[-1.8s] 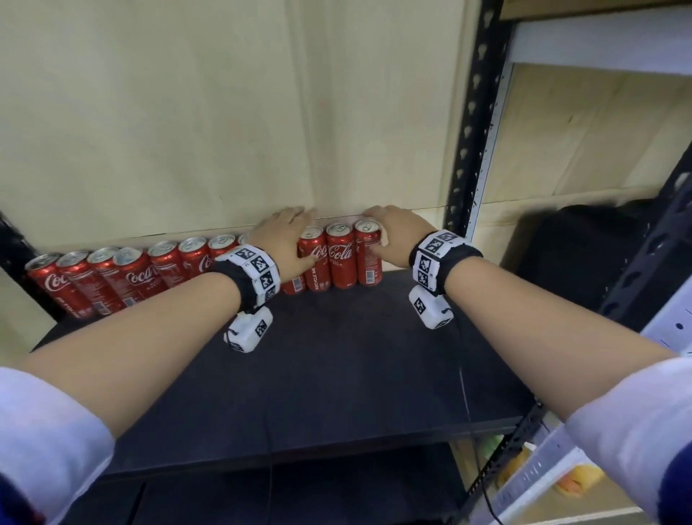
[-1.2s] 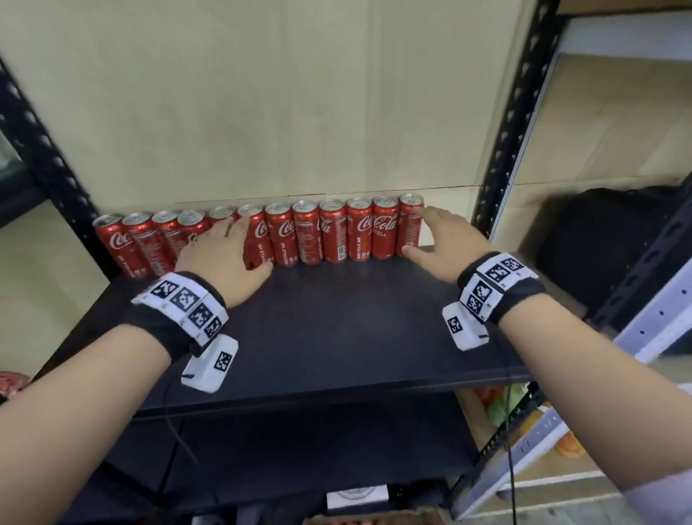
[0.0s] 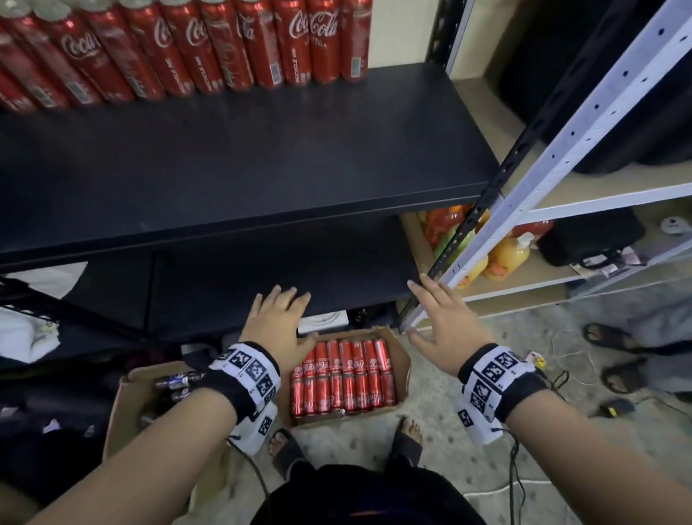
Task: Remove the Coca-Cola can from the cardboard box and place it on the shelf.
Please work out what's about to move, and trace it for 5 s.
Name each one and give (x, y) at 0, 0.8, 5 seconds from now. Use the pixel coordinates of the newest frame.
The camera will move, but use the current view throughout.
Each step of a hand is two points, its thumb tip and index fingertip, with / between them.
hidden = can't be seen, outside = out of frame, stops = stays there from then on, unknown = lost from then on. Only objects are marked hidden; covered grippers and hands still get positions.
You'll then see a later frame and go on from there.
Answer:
left hand: (318, 328)/(307, 288) (308, 440)/(299, 441) (372, 392)/(373, 386)
right hand: (407, 325)/(412, 278) (409, 428)/(413, 407) (388, 386)/(393, 381)

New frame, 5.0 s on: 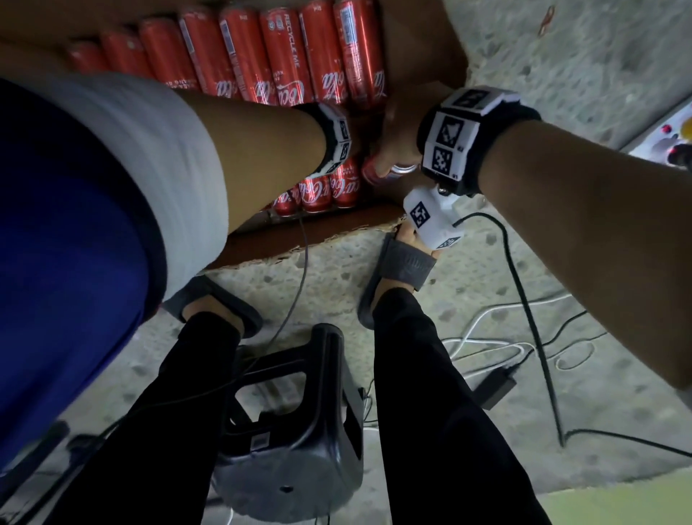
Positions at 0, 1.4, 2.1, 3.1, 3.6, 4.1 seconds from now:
red Coca-Cola can: (384, 165) (230, 362) hidden hidden hidden hidden
left hand: (334, 171)/(338, 152) outside/(78, 353) unknown
right hand: (375, 166)/(391, 143) (340, 412)/(329, 303) unknown

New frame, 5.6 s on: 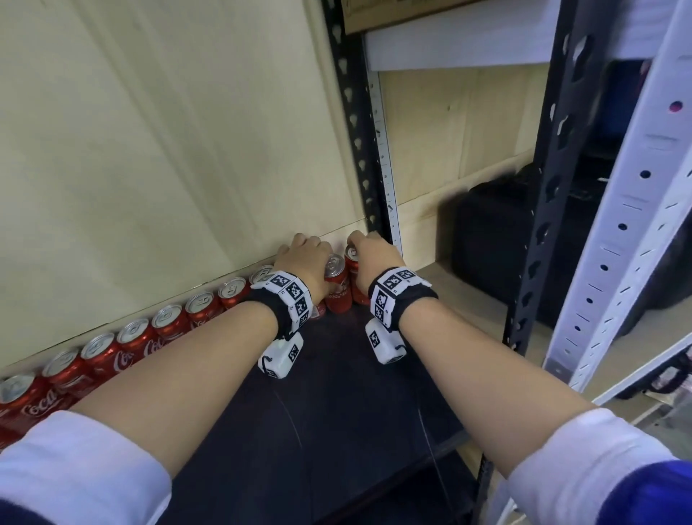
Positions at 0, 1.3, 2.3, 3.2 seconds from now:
red Coca-Cola can: (356, 275) (333, 283) (278, 376) hidden
left hand: (344, 285)/(329, 255) (211, 313)/(193, 282) outside outside
right hand: (365, 269)/(354, 250) (314, 280)/(324, 246) outside outside

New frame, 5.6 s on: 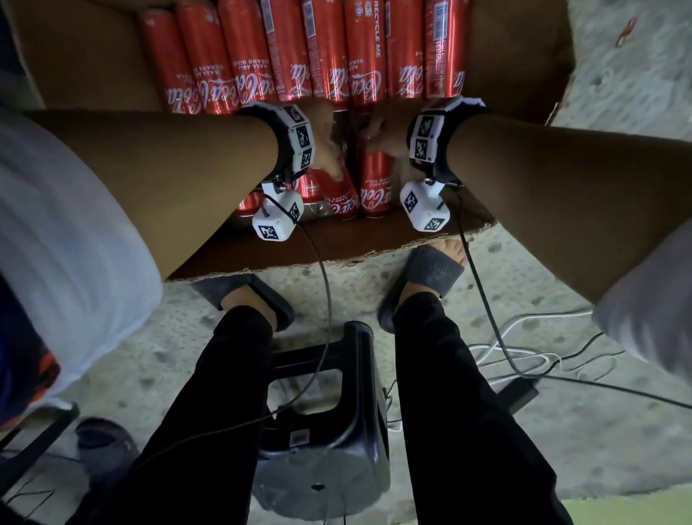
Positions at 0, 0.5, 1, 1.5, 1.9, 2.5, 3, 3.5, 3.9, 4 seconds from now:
red Coca-Cola can: (375, 176) (390, 185) (408, 195) (506, 300) hidden hidden hidden hidden hidden hidden
red Coca-Cola can: (338, 186) (323, 194) (306, 202) (216, 279) hidden hidden hidden hidden hidden hidden

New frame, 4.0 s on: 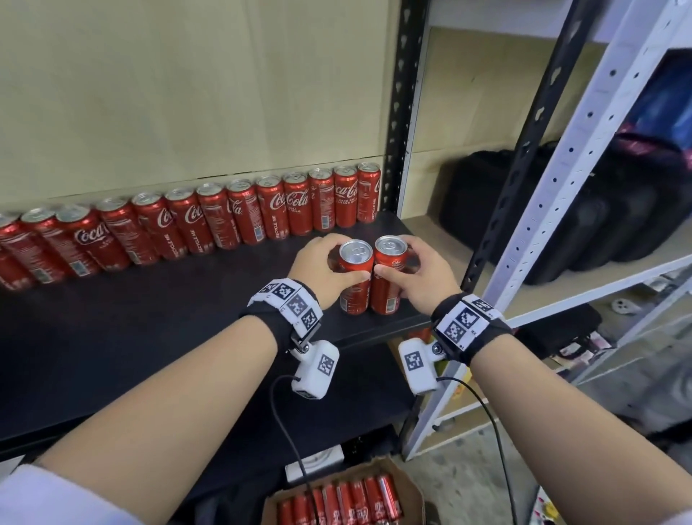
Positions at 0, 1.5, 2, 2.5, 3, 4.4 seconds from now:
red Coca-Cola can: (388, 275) (367, 198) (369, 197) (369, 196) (366, 189) hidden
red Coca-Cola can: (355, 277) (345, 203) (345, 203) (344, 203) (342, 201) hidden
left hand: (368, 274)/(356, 244) (349, 209)/(337, 184) (347, 209)/(332, 182) (347, 210)/(330, 175) (276, 222)/(243, 193) outside
right hand: (375, 267)/(389, 238) (361, 198)/(373, 175) (370, 192)/(378, 176) (368, 184)/(374, 166) (339, 224)/(347, 187) outside/(454, 505)

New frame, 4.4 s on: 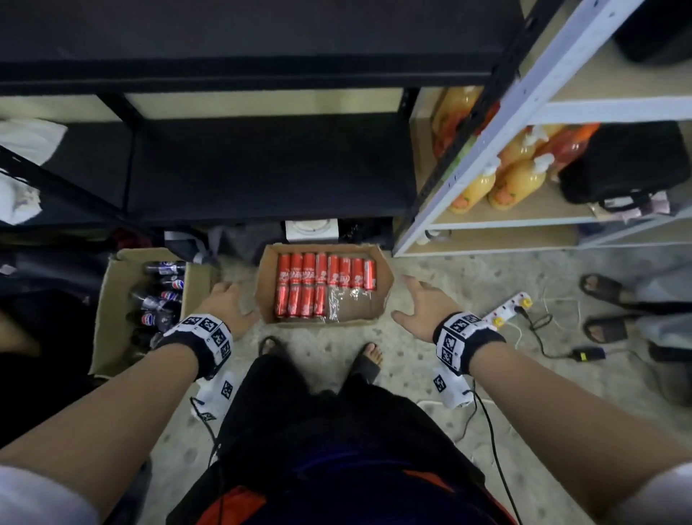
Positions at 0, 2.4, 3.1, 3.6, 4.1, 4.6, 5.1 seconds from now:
red Coca-Cola can: (358, 179) hidden hidden hidden (349, 301) (363, 311) (352, 319)
red Coca-Cola can: (307, 302) (307, 305) (314, 308) (317, 307) (319, 307) (296, 306) (273, 312)
left hand: (254, 313)/(240, 284) (306, 298)/(309, 285) (310, 298)/(320, 292) unknown

